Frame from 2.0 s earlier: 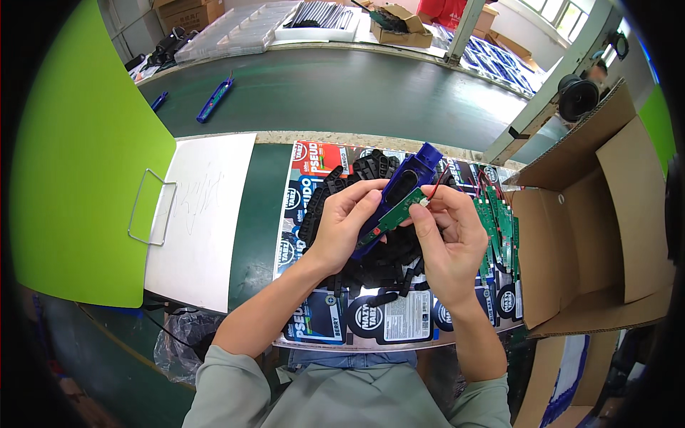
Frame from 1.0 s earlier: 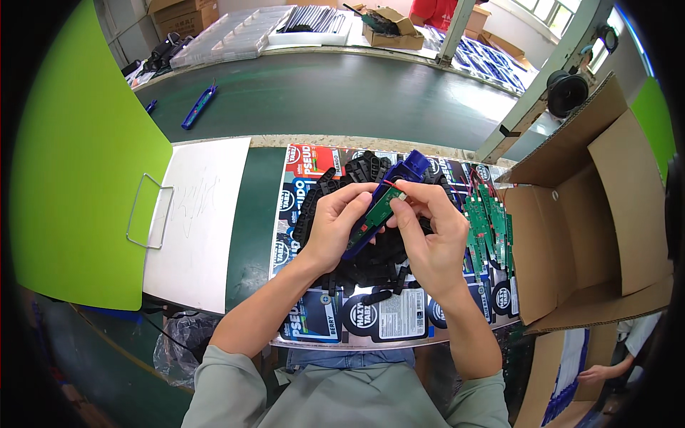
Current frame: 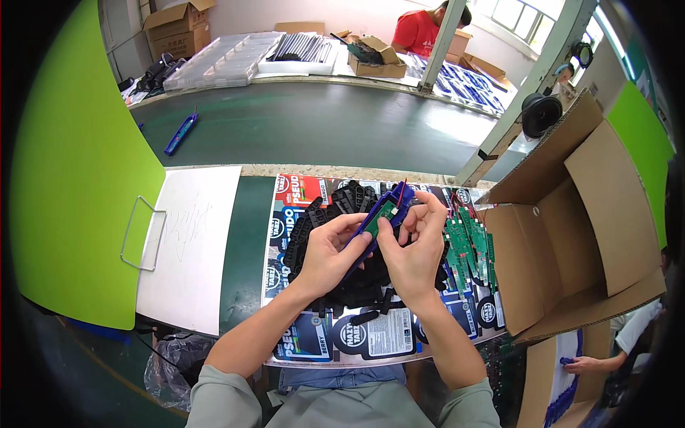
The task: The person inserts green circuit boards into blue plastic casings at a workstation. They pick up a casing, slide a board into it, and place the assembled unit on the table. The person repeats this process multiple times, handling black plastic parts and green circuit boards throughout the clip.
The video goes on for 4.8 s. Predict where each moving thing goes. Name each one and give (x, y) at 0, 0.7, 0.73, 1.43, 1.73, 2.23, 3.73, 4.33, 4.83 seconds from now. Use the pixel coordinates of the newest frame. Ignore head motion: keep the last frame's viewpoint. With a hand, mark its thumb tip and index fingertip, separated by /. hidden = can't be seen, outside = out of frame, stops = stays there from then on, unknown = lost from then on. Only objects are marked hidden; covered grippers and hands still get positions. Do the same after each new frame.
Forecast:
blue plastic casing: (380, 219) (349, 200) (349, 198) (350, 131) (350, 127) (340, 126) (379, 137) stops
green circuit board with wires: (377, 223) (349, 195) (349, 193) (351, 127) (352, 123) (341, 124) (383, 136) stops
black button pad: hidden hidden hidden hidden hidden hidden (393, 212) (438, 210) (413, 216)
left hand: (369, 236)/(372, 217) (334, 205)/(336, 190) (330, 201)/(332, 187) (320, 136)/(318, 131) (328, 132)/(324, 128) (315, 135)/(307, 128) (326, 238)/(328, 207) (321, 233)/(326, 205) (322, 232)/(325, 206)
right hand: (382, 222)/(413, 194) (396, 220)/(412, 195) (392, 225)/(409, 198) (369, 248)/(385, 217) (371, 248)/(385, 220) (372, 248)/(386, 221) (383, 240)/(392, 223) (438, 211)/(429, 209) (403, 228)/(419, 212)

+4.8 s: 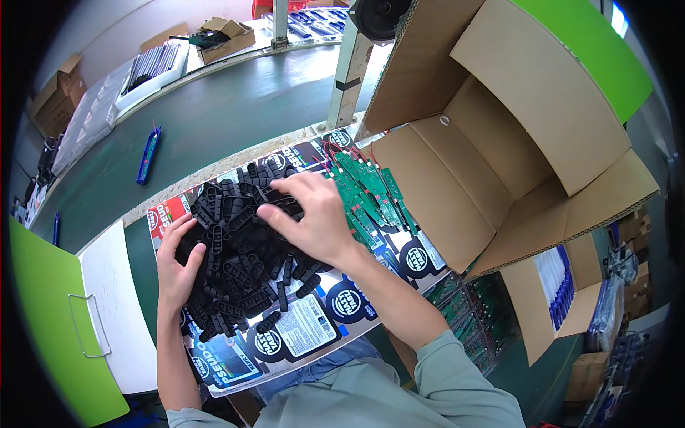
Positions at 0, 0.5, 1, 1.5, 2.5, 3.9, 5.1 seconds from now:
pile of green circuit boards: (365, 195) (353, 193) (350, 193) (350, 200) stops
left hand: (201, 250)/(194, 221) (203, 248)/(195, 222) (200, 249)/(193, 222) (200, 248)/(194, 222) (203, 249)/(195, 223) (182, 237)/(179, 215) unknown
right hand: (261, 213)/(279, 186) (365, 189)/(378, 167) (369, 212)/(381, 192) (394, 202)/(399, 201) (408, 213)/(412, 212) (441, 293)/(439, 279) (458, 302)/(456, 298)

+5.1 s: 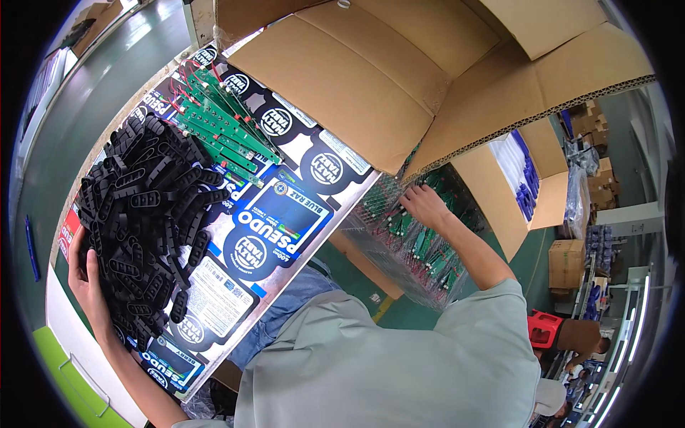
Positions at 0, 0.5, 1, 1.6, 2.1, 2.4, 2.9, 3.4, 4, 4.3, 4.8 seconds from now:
bunch of green circuit boards: hidden hidden hidden hidden hidden (407, 224) (406, 225) (409, 232) (371, 252) (234, 103) (220, 104)
right hand: (411, 205)/(407, 201) (407, 221)/(400, 213) (407, 221)/(398, 211) (411, 221)/(402, 211) (410, 228)/(400, 212) (409, 234)/(400, 212) (409, 237)/(403, 215) (413, 236)/(413, 222) (368, 276)/(376, 255) (247, 131)/(278, 119) (215, 116)/(241, 91)

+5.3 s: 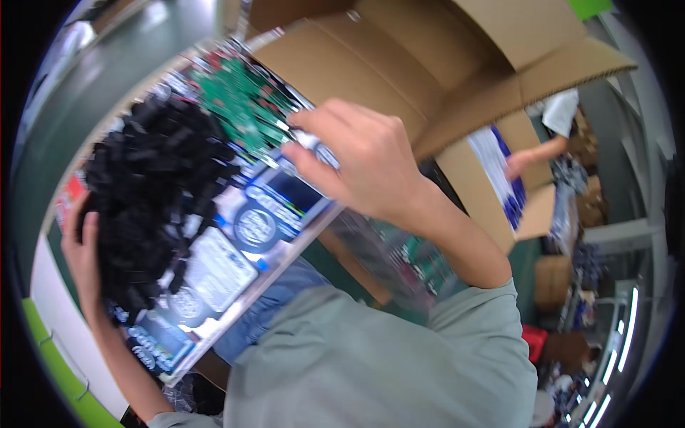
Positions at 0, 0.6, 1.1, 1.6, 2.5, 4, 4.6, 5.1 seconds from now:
bunch of green circuit boards: hidden hidden hidden hidden (426, 282) (401, 279) (268, 78) (257, 86)
right hand: (293, 153)/(307, 133) (419, 251)/(413, 238) (415, 254)/(412, 245) (427, 253)/(426, 251) (428, 274)/(423, 268) (411, 291)/(409, 273) (261, 83)/(276, 86) (252, 91)/(275, 75)

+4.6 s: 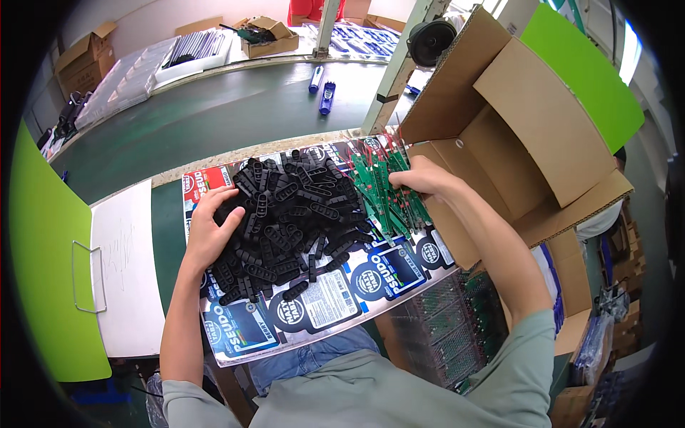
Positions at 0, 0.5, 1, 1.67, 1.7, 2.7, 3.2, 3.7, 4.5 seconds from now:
blue plastic casing: (326, 98) (326, 98) (326, 98) (326, 98) (326, 98) (291, 103) (252, 166) (247, 184) (245, 192)
black button pad: hidden hidden hidden (336, 184) (338, 185) (335, 191) (334, 167) (246, 184) (245, 192)
left hand: (240, 212)/(234, 193) (240, 213)/(234, 192) (217, 195)/(219, 184) (188, 188)/(195, 183) (186, 188)/(192, 183) (285, 121)/(278, 100) (245, 191)/(245, 166) (249, 207)/(244, 184) (241, 206)/(239, 196)
right hand: (392, 183)/(400, 188) (384, 186)/(399, 178) (327, 192)/(327, 185) (328, 190)/(332, 186) (330, 189)/(333, 186) (328, 196)/(336, 178) (337, 179)/(344, 165) (255, 178)/(260, 169) (361, 173)/(367, 165)

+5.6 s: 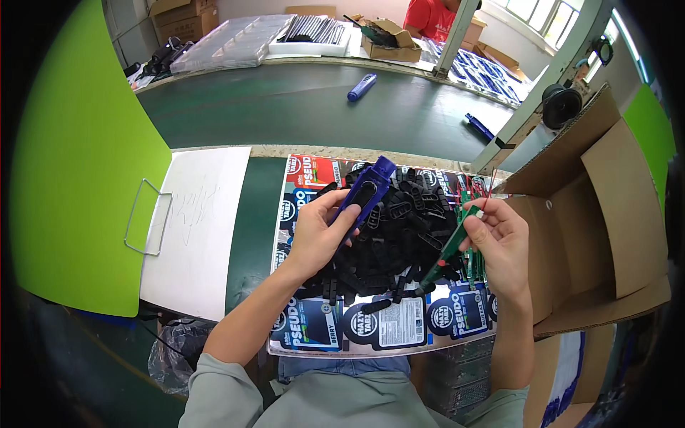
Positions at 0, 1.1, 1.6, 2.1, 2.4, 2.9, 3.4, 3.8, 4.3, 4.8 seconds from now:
blue plastic casing: (362, 198) (364, 206) (370, 208) (373, 207) (316, 171) (267, 113) (252, 109) (240, 110) stops
green circuit board with wires: (451, 246) (360, 223) (370, 204) (374, 201) (316, 167) (267, 108) (254, 105) (242, 108) stops
blue plastic casing: (362, 87) (362, 87) (362, 87) (362, 87) (362, 87) (362, 87) (362, 87) (334, 63) (388, 102) (425, 211)
black button pad: hidden hidden hidden hidden hidden (397, 204) (428, 214) (436, 212) (432, 204) (430, 203)
left hand: (358, 208)/(360, 195) (352, 200)/(368, 192) (366, 215)/(372, 196) (364, 217)/(369, 198) (314, 170)/(319, 159) (261, 114)/(261, 109) (246, 110)/(242, 104) (310, 95)/(304, 82) (341, 132)/(347, 122) (398, 223)/(406, 202)
right hand: (466, 220)/(467, 202) (377, 208)/(383, 190) (377, 200)/(392, 171) (375, 200)/(401, 161) (422, 200)/(422, 190) (399, 222)/(398, 215) (432, 217)/(434, 200) (434, 214)/(433, 198) (428, 207)/(435, 196) (437, 202)/(446, 195)

